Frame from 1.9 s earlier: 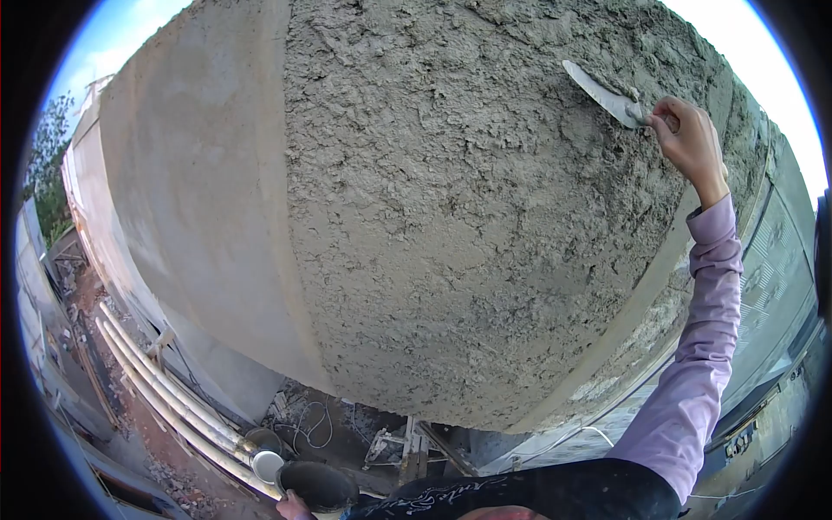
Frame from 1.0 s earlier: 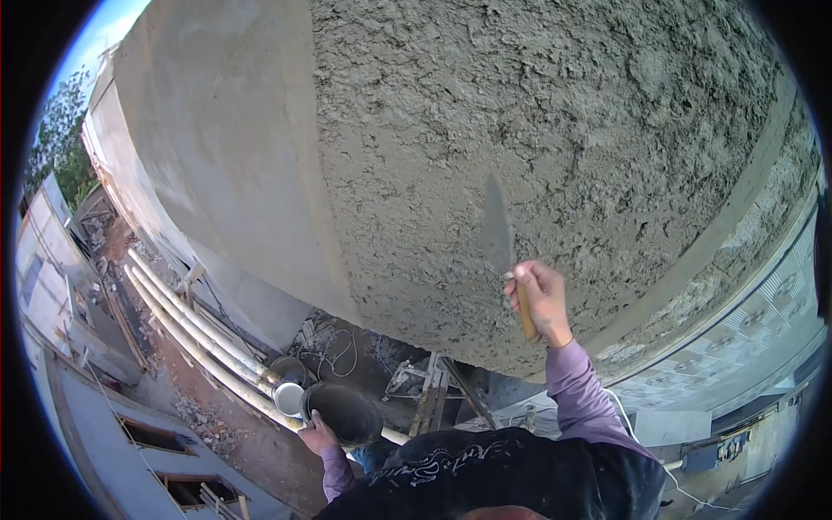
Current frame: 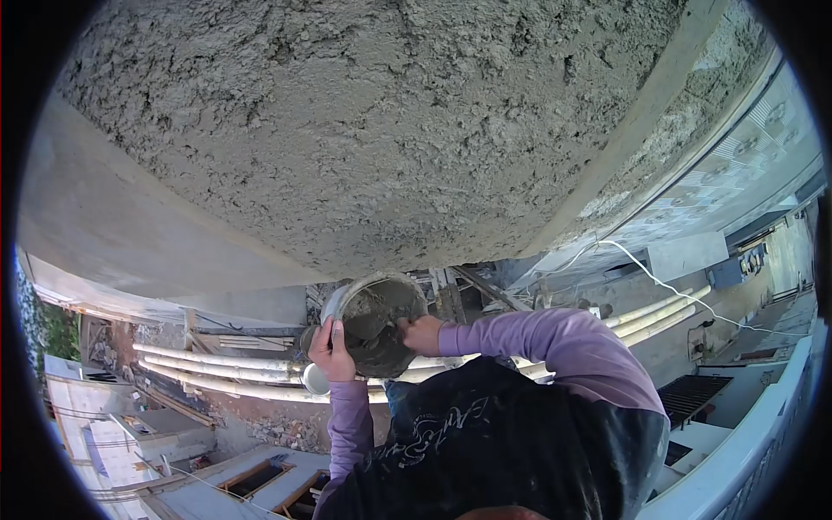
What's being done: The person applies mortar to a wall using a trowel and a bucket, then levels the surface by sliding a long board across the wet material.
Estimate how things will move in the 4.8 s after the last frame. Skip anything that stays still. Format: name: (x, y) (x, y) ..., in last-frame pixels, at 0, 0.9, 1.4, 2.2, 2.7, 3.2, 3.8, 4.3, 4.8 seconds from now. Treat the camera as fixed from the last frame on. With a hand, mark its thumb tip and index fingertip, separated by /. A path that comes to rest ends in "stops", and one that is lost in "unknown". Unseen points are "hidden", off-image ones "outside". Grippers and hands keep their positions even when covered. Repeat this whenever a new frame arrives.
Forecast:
pointed steel trowel with wooden handle: (387, 328) (392, 320) (384, 316) (374, 370) (353, 355) (300, 404) (382, 332) (358, 341) (376, 339)
white cement-stained mortar bucket: (377, 325) (339, 330) (323, 350) (333, 352) (338, 376) (322, 425) (337, 375) (341, 361) (349, 358)
left hand: (337, 326)/(331, 317) (317, 342)/(308, 335) (313, 361)/(303, 354) (332, 373)/(321, 366) (317, 402)/(314, 398) (307, 450)/(306, 448) (320, 388)/(316, 385) (315, 370)/(307, 363) (325, 369)/(317, 363)
right hand: (419, 345)/(412, 336) (402, 331)/(404, 330) (407, 336)/(410, 334) (385, 373)/(388, 369) (374, 358)/(375, 346) (308, 386)/(320, 384) (410, 342)/(411, 336) (389, 354)/(379, 344) (406, 361)/(402, 351)

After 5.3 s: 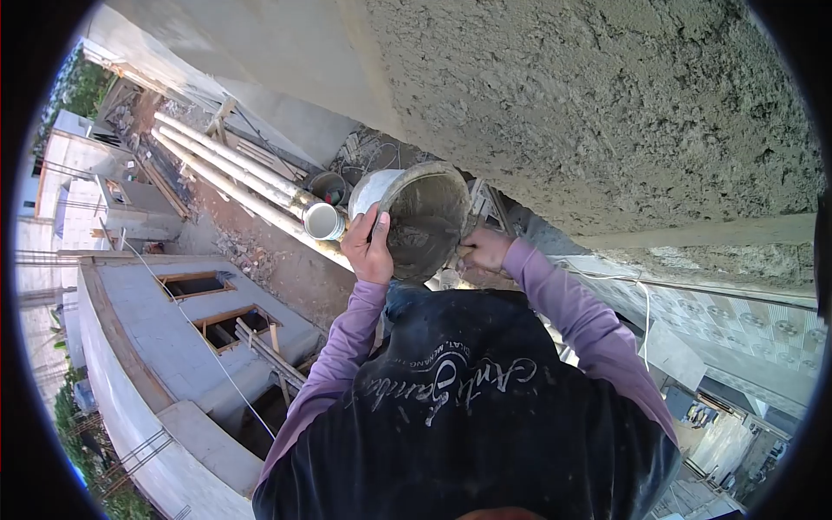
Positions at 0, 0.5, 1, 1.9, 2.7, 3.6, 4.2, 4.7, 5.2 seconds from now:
pointed steel trowel with wooden handle: (445, 247) (480, 194) (420, 245) (466, 155) (411, 233) (434, 197) (446, 206) (405, 250) (351, 246)
white cement-stained mortar bucket: (413, 221) (396, 194) (391, 210) (327, 274) (411, 211) (420, 198) (411, 192) (395, 209) (361, 237)
left hand: (386, 217)/(379, 204) (390, 221)/(382, 206) (368, 222)/(359, 212) (292, 290)/(288, 289) (366, 203)/(362, 191) (390, 196)/(382, 183) (403, 208)/(396, 190) (353, 216)/(346, 203) (316, 256)/(315, 248)
right hand: (462, 258)/(462, 247) (486, 226)/(489, 222) (441, 256)/(445, 259) (489, 175)/(497, 188) (451, 257)/(443, 242) (465, 242)/(463, 235) (450, 213)/(450, 216) (435, 261)/(427, 269) (394, 250)/(400, 234)

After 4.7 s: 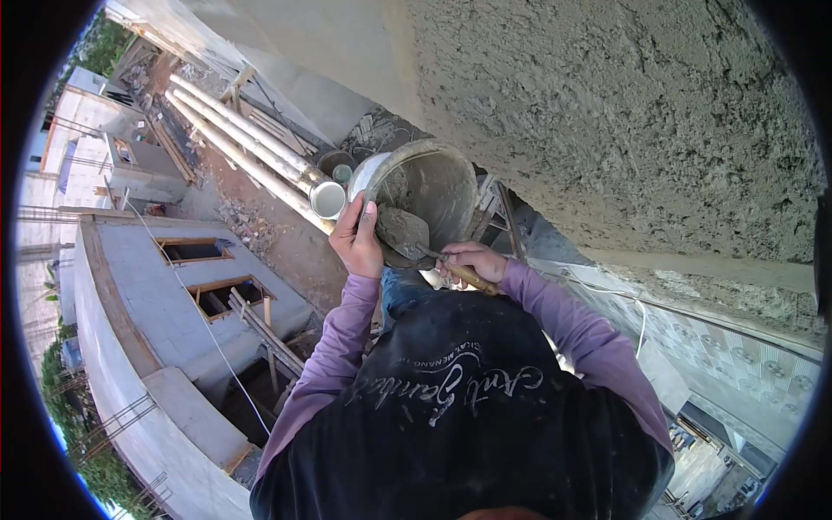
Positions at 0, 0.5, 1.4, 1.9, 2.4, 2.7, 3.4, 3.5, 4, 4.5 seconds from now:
pointed steel trowel with wooden handle: (419, 243) (368, 236) (479, 239) (459, 230) (457, 197) (443, 191) (346, 174) (320, 174) (314, 198) (308, 197)
white cement-stained mortar bucket: (416, 201) (374, 225) (359, 187) (415, 184) (401, 164) (399, 160) hidden hidden hidden hidden
left hand: (372, 204)/(366, 189) (325, 238)/(325, 230) (348, 188)/(342, 182) (412, 187)/(411, 178) (415, 168)/(408, 157) (409, 175)/(406, 166) (326, 197)/(324, 193) (323, 199)/(320, 194) (318, 204)/(309, 203) (315, 204)/(305, 207)
right hand: (449, 258)/(439, 266) (413, 245)/(420, 229) (480, 245)/(488, 249) (463, 239)/(467, 244) (459, 209)/(461, 211) (445, 198)/(450, 198) (357, 181)/(359, 179) (332, 183)/(333, 182) (329, 207)/(328, 201) (320, 204)/(319, 201)

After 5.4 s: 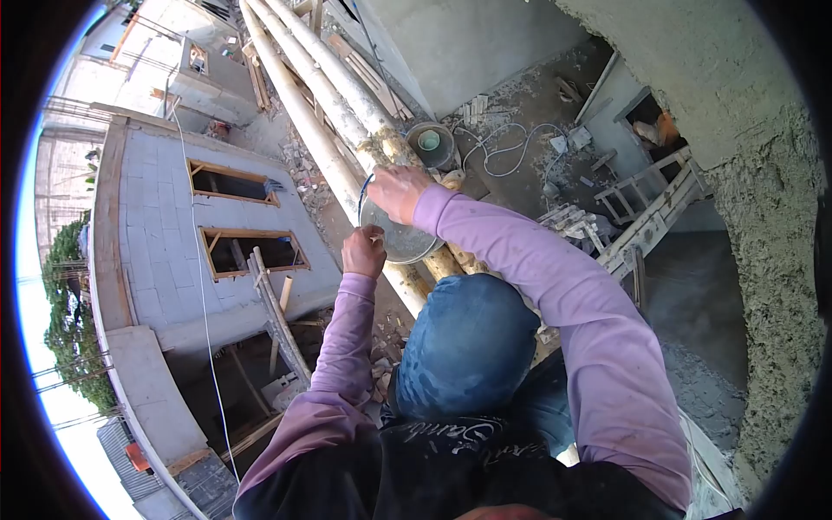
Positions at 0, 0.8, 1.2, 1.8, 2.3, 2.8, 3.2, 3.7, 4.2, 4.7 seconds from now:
long straight screed board: (640, 279) (640, 279) (640, 279) (644, 402) (645, 399) (646, 397) (679, 416) (724, 382) (721, 414) (770, 411)
left hand: (375, 239)/(379, 232) (590, 206)/(587, 192) (703, 367)/(710, 361) (614, 314)/(617, 309) (615, 310)/(622, 307) (613, 311)/(621, 308) (627, 331)/(634, 326) (655, 354)/(664, 347) (667, 359)/(679, 347) (710, 408)/(735, 372)
right hand: (388, 200)/(380, 193) (625, 412)/(626, 410) (613, 472)/(615, 470) (621, 472)/(626, 476) (620, 477)/(631, 477) (621, 479)/(634, 477) (666, 472)/(677, 475) (729, 404)/(743, 407) unknown

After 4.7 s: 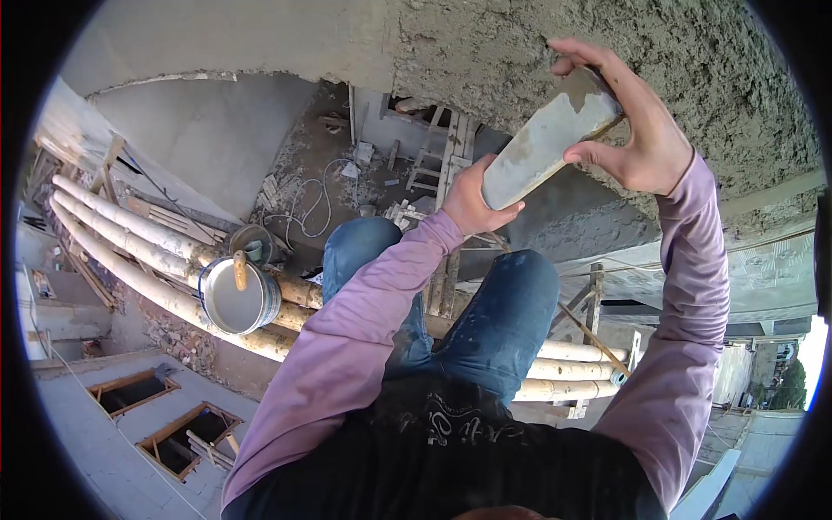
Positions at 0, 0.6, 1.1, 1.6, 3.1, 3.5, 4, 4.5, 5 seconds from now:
long straight screed board: (546, 140) (354, 98) (387, 166) (501, 196) (494, 169) (542, 151) (620, 75) (614, 88) (588, 168)
left hand: (521, 207)/(509, 167) (543, 103)/(514, 72) outside (302, 116)/(311, 124) (326, 79)/(330, 86) (344, 67)/(347, 72) (446, 6)/(447, 31) (384, 9)/(395, 25) (312, 63)/(328, 64)
right hand: (575, 158)/(562, 56) (560, 285)/(557, 278) (572, 261)/(556, 240) (642, 231)/(630, 232) (630, 201)/(633, 225) (678, 191)/(685, 221) (784, 173)/(782, 201) (775, 156)/(785, 199) (754, 133)/(779, 176)

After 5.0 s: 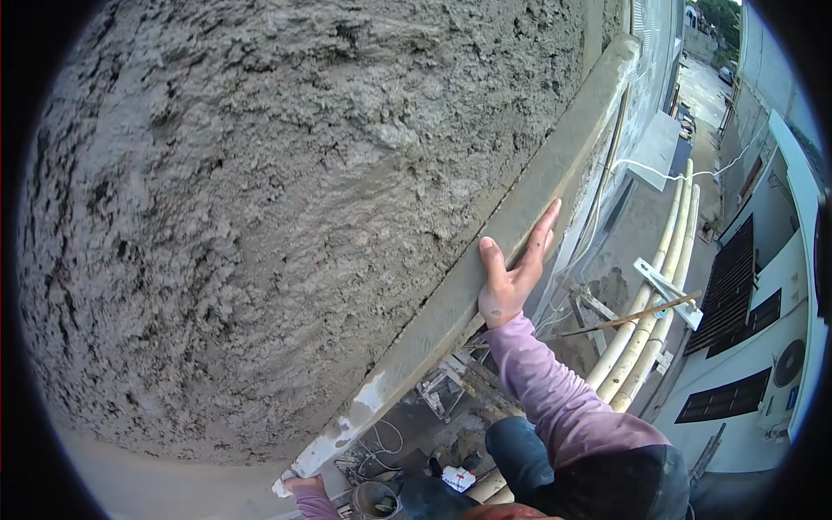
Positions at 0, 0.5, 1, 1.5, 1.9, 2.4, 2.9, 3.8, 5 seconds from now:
long straight screed board: (462, 296) (515, 184) (484, 92) (442, 228) (410, 19) (417, 227) outside (436, 63) hidden
left hand: (282, 469)/(287, 457) (257, 470)/(271, 459) (194, 470)/(205, 456) (192, 491)/(191, 470) (142, 460)/(169, 449) (165, 484)/(183, 478) (135, 450)/(151, 430) (170, 469)/(184, 452) unknown
right hand: (489, 239)/(565, 200) outside unknown

